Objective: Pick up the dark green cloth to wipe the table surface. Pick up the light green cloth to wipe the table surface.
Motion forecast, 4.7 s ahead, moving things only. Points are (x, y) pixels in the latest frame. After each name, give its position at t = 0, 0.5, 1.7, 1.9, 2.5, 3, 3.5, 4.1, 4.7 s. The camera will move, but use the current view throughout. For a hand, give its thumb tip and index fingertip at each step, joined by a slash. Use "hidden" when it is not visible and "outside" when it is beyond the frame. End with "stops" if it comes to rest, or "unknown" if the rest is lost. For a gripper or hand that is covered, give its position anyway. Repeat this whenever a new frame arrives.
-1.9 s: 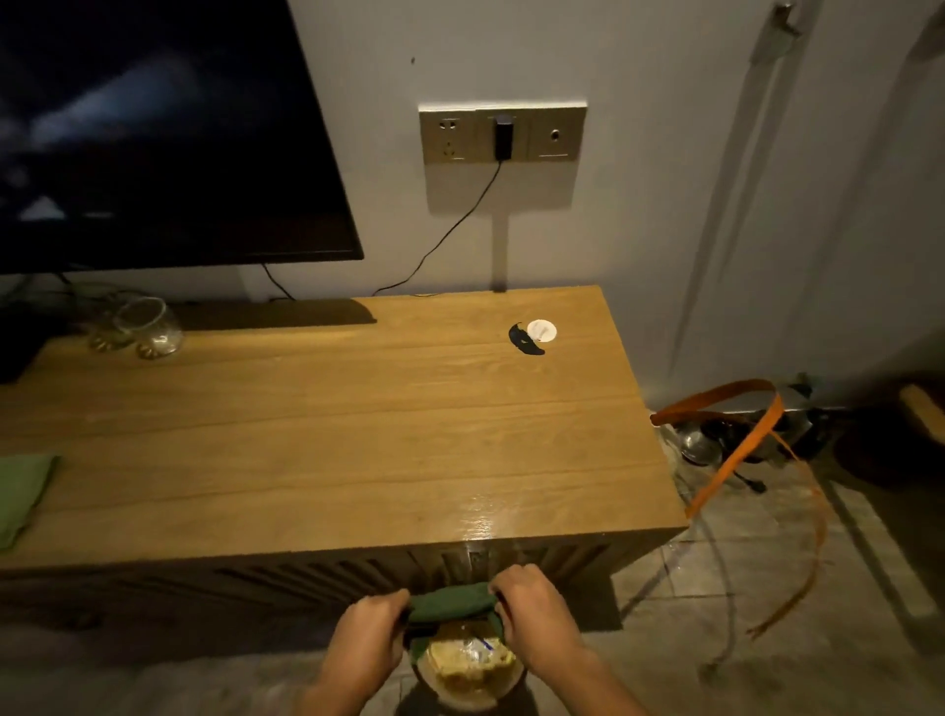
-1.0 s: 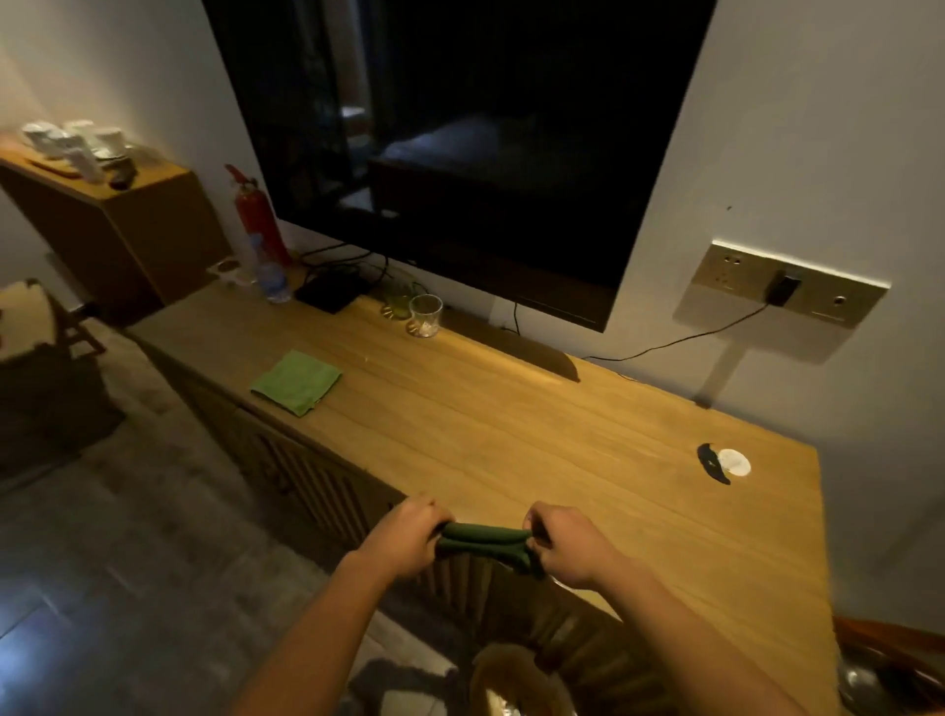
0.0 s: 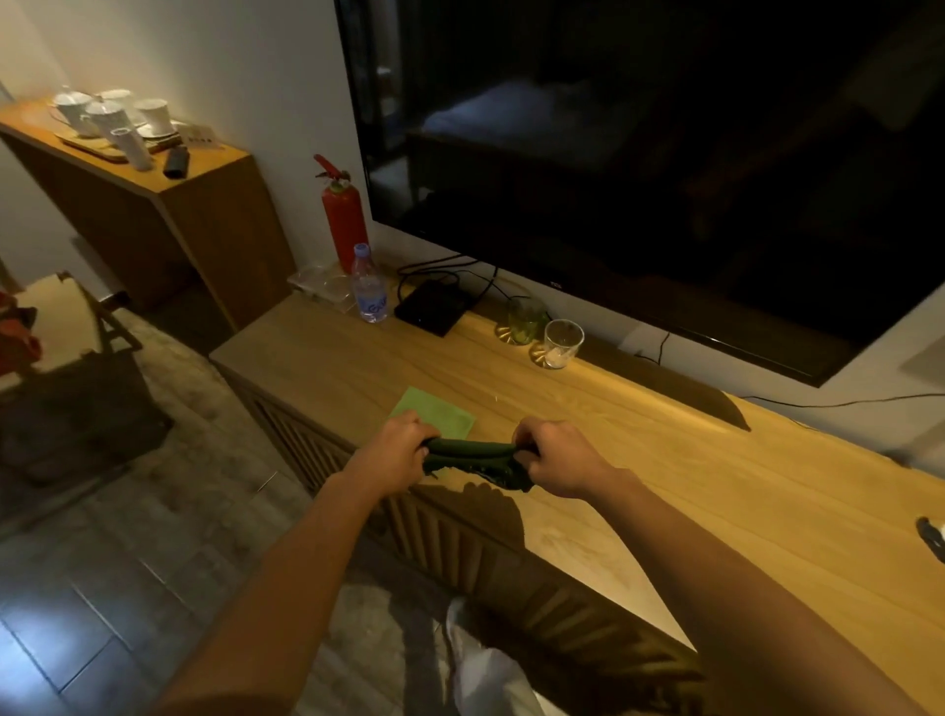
dark green cloth: (477, 459) (467, 376) (470, 388) stops
light green cloth: (433, 418) (433, 418) (427, 431) (423, 445) (486, 587) outside (712, 618) (711, 610) (713, 610)
left hand: (425, 443)/(437, 427) (429, 351)/(439, 347) (387, 474)/(410, 431) (369, 470)/(402, 446) unknown
right hand: (519, 454)/(517, 447) (502, 360)/(499, 354) (394, 468)/(433, 425) (403, 500)/(417, 464) unknown

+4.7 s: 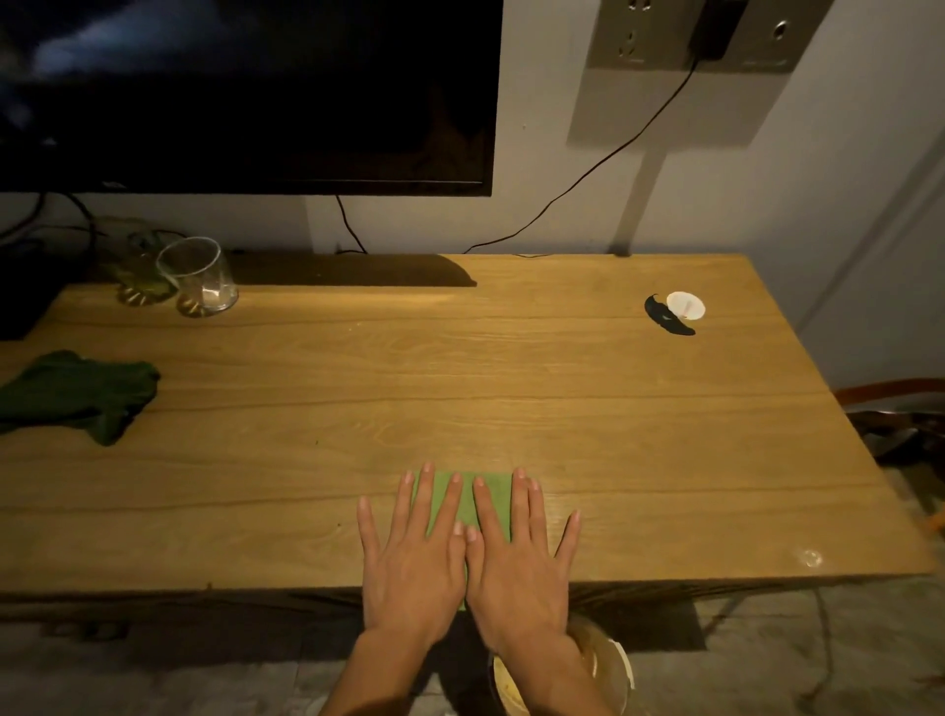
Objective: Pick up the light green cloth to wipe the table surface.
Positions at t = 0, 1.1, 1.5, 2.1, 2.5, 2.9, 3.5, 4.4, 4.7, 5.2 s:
light green cloth: (468, 517) (483, 289) (488, 273) (502, 365) (548, 528) (554, 521) (536, 302) (544, 333) (578, 474) (615, 529)
left hand: (458, 523)/(452, 472) (480, 276)/(476, 286) (480, 273)/(471, 241) (496, 358)/(487, 331) (541, 532)/(525, 479) (549, 526)/(532, 474) (533, 294)/(525, 271) (539, 327)/(526, 303) (571, 476)/(554, 433) (612, 532)/(589, 479)
right hand: (475, 526)/(483, 478) (488, 282)/(496, 262) (492, 265)/(500, 245) (510, 360)/(515, 331) (559, 532)/(564, 481) (563, 526)/(569, 477) (543, 298)/(549, 274) (552, 328)/(556, 301) (590, 472)/(591, 429) (627, 530)/(626, 478)

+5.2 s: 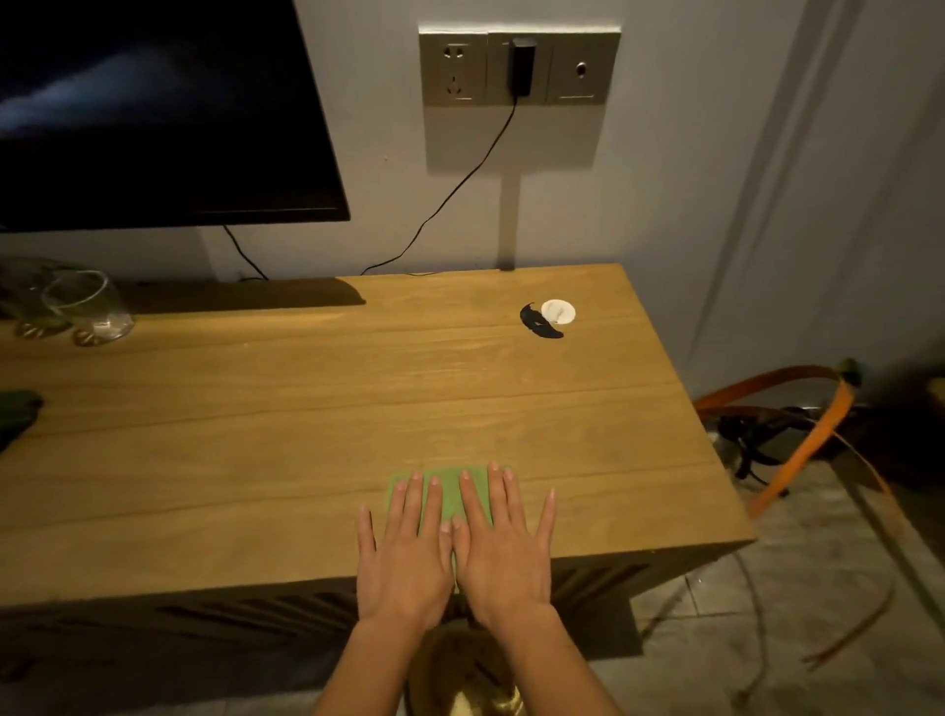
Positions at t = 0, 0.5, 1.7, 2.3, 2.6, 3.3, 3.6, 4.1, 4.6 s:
light green cloth: (450, 517) (448, 346) (452, 328) (475, 517) (487, 542) (501, 353) (502, 307) (501, 284) (513, 352)
left hand: (445, 519)/(428, 471) (441, 339)/(432, 314) (446, 323)/(438, 301) (470, 519)/(456, 472) (484, 543)/(466, 492) (494, 349)/(484, 322) (496, 299)/(489, 279) (495, 274)/(488, 258) (508, 348)/(494, 324)
right hand: (459, 516)/(469, 469) (455, 339)/(464, 314) (458, 322)/(465, 300) (484, 518)/(493, 471) (495, 541)/(507, 490) (508, 347)/(515, 325) (509, 301)/(516, 281) (509, 277)/(514, 261) (522, 346)/(525, 320)

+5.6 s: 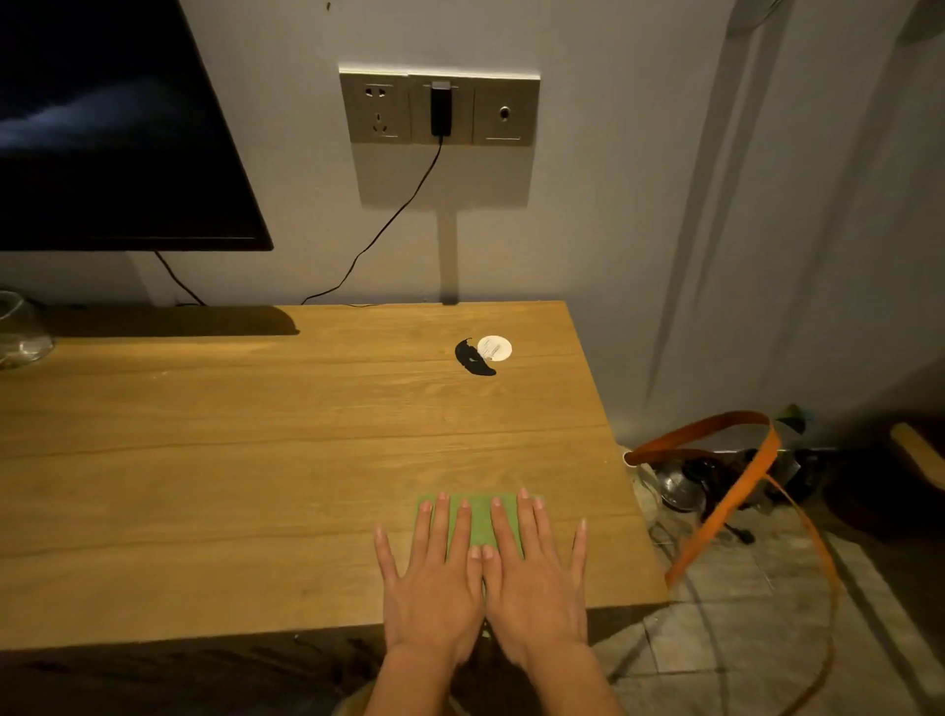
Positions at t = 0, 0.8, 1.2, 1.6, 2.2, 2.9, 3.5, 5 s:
light green cloth: (480, 546) (485, 337) (487, 322) (491, 344) (576, 558) (571, 411) (541, 315) (621, 595)
left hand: (476, 544)/(463, 495) (480, 326)/(472, 305) (480, 311)/(473, 291) (485, 338)/(477, 317) (575, 565)/(555, 513) (569, 407)/(554, 378) (541, 309)/(532, 290) (621, 614)/(600, 549)
right hand: (487, 543)/(500, 493) (492, 325)/(500, 305) (493, 310)/(501, 289) (500, 337)/(508, 315) (587, 567)/(598, 511) (579, 407)/(591, 377) (549, 309)/(559, 293) (634, 597)/(634, 545)

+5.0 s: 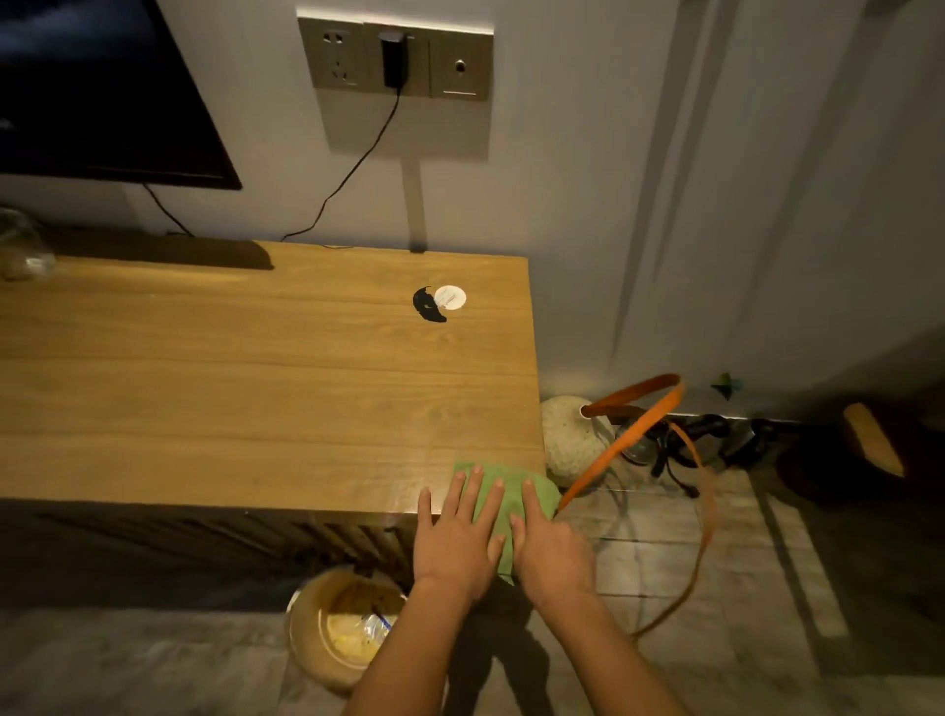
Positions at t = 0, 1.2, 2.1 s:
light green cloth: (505, 511) outside outside
left hand: (501, 524)/(496, 475) outside outside
right hand: (514, 513)/(527, 474) outside outside

